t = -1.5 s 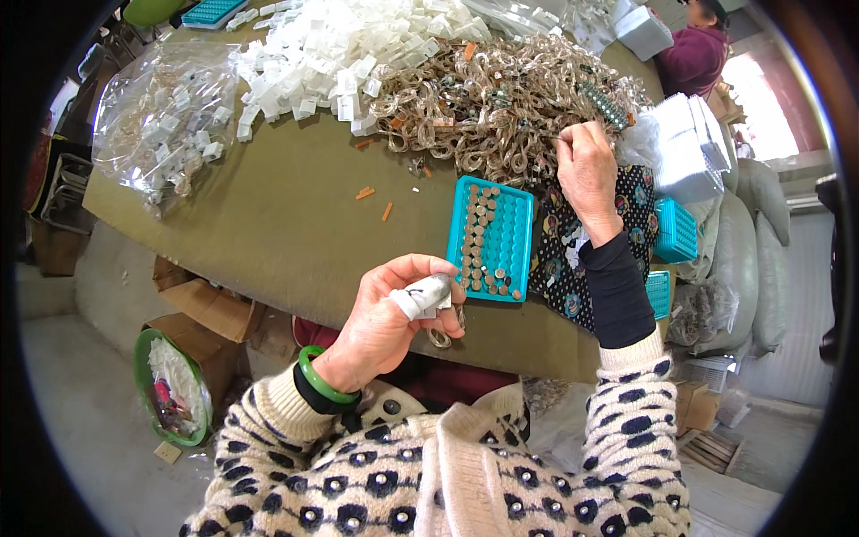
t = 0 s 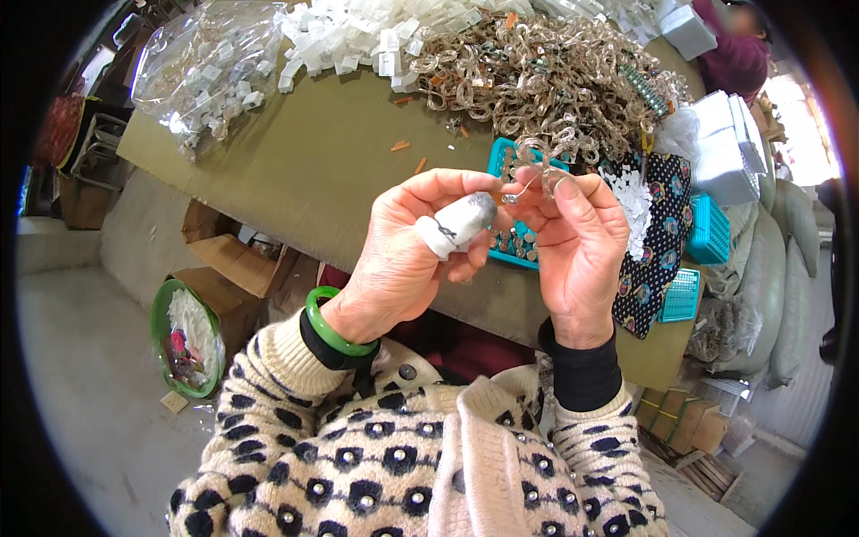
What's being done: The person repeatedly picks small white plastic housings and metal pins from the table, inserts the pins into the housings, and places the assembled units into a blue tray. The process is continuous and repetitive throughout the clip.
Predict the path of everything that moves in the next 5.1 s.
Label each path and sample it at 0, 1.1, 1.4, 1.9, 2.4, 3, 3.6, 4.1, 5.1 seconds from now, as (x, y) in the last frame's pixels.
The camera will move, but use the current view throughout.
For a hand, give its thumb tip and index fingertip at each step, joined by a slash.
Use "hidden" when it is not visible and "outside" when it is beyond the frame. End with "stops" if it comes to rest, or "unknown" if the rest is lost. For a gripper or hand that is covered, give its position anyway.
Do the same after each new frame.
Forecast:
coiled wire string with small circuit board: (536, 168) (498, 290) (472, 308) (495, 254) (494, 268) (490, 249) (501, 201) (488, 235) (498, 249)
white hinged plastic housing: hidden hidden hidden hidden hidden (385, 61) (469, 216) (456, 217) (480, 226)
left hand: (473, 196)/(491, 179) (424, 256)/(435, 266) (407, 283)/(424, 302) (411, 230)/(444, 239) (451, 238)/(454, 257) (384, 57)/(380, 41) (431, 209)/(441, 188) (430, 240)/(456, 205) (457, 249)/(466, 223)
right hand: (574, 184)/(563, 175) (464, 280)/(463, 271) (464, 306)/(463, 308) (468, 258)/(471, 257) (482, 271)/(488, 253) (493, 253)/(493, 245) (500, 211)/(497, 197) (495, 247)/(503, 235) (508, 255)/(505, 251)

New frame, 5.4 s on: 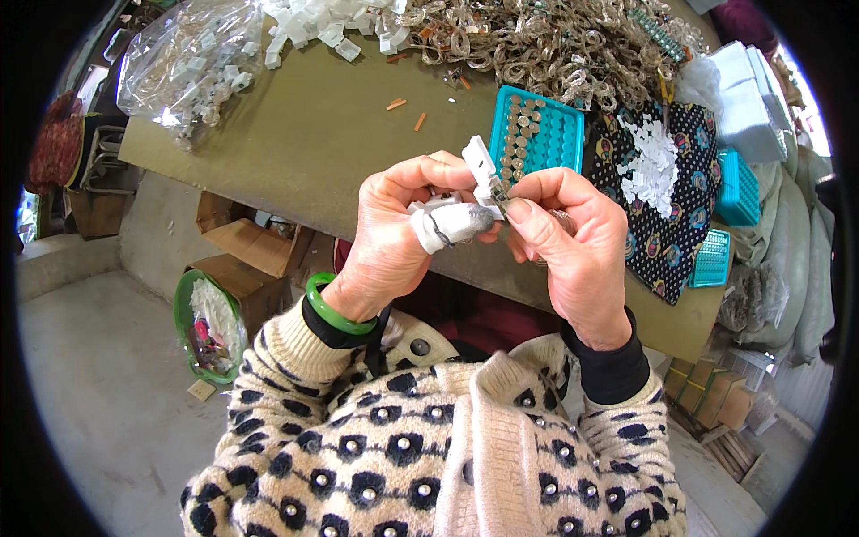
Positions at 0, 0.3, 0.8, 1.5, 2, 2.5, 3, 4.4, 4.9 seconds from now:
coiled wire string with small circuit board: (550, 217) (552, 218) (533, 238) (513, 221) (519, 223) (515, 225) (508, 230) (505, 224) (493, 256)
white hinged plastic housing: (485, 177) (482, 179) (466, 178) (456, 172) (459, 170) (453, 172) (446, 178) (437, 170) (510, 243)
assembled white housing with wire coil: (438, 199) (431, 200) (416, 200) (402, 202) (409, 203) (405, 207) (400, 211) hidden (435, 266)
left hand: (472, 214)/(473, 175) (474, 220)/(468, 181) (463, 216)/(455, 185) (449, 198)/(441, 178) (461, 199)/(443, 184) (439, 185)/(452, 174) (446, 197)/(432, 170) (432, 189)/(444, 168) (485, 251)/(493, 230)
right hand: (510, 207)/(511, 200) (512, 205)/(512, 194) (499, 216)/(499, 209) (475, 206)/(483, 194) (485, 208)/(493, 204) (485, 211)/(494, 216) (472, 214)/(478, 224) (486, 222)/(481, 212) (500, 253)/(484, 226)

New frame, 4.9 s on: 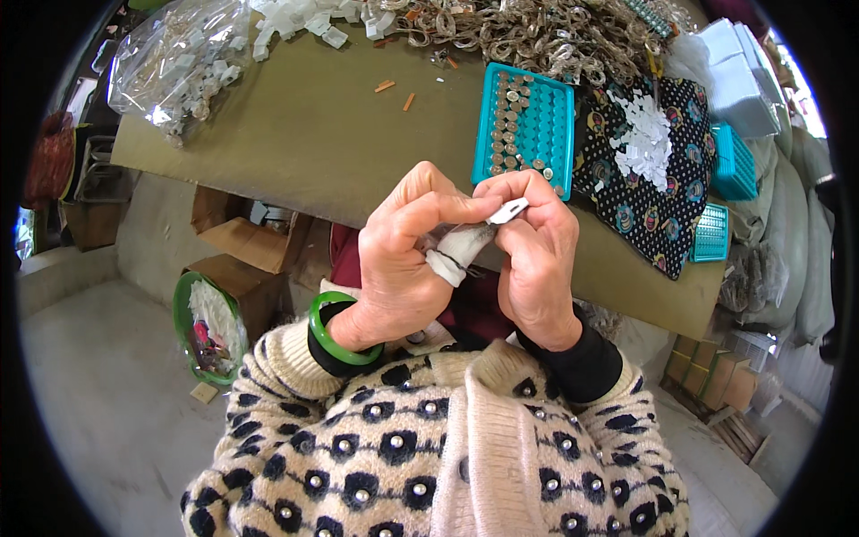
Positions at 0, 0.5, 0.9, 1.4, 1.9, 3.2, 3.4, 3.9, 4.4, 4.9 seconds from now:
coiled wire string with small circuit board: (488, 229) (478, 260) (474, 236) (455, 243) (501, 205) (459, 260) (461, 250) (467, 245) (494, 197) (510, 217)
white hinged plastic housing: (505, 215) (474, 201) (463, 197) (491, 170) (509, 177) (498, 187) (494, 167) (491, 161) (502, 176) (518, 198)
assembled white housing with wire coil: (429, 242) (434, 247) (437, 251) (442, 195) (456, 204) hidden hidden hidden hidden hidden
small button cell battery: hidden hidden (565, 180) (548, 178) (507, 192) (498, 203) (498, 183) (493, 178) hidden hidden
small button cell battery: hidden hidden hidden hidden hidden hidden (526, 171) (506, 170) (504, 194) (519, 218)
left hand: (480, 224)/(486, 201) (466, 219)/(473, 200) (466, 207)/(464, 189) (477, 194)/(483, 158) (506, 213)/(502, 176) (476, 202)/(487, 182) (464, 188)/(486, 160) (460, 180)/(480, 156) (473, 197)/(486, 177) (497, 214)/(502, 196)
right hand: (496, 227)/(478, 199) (559, 196)/(566, 181) (566, 187)/(572, 176) (557, 181)/(556, 170) (524, 209)/(519, 184) (541, 173)/(539, 159) (540, 170)/(541, 160) (512, 171)/(520, 160) (510, 198)/(517, 176) (533, 194)/(525, 145)

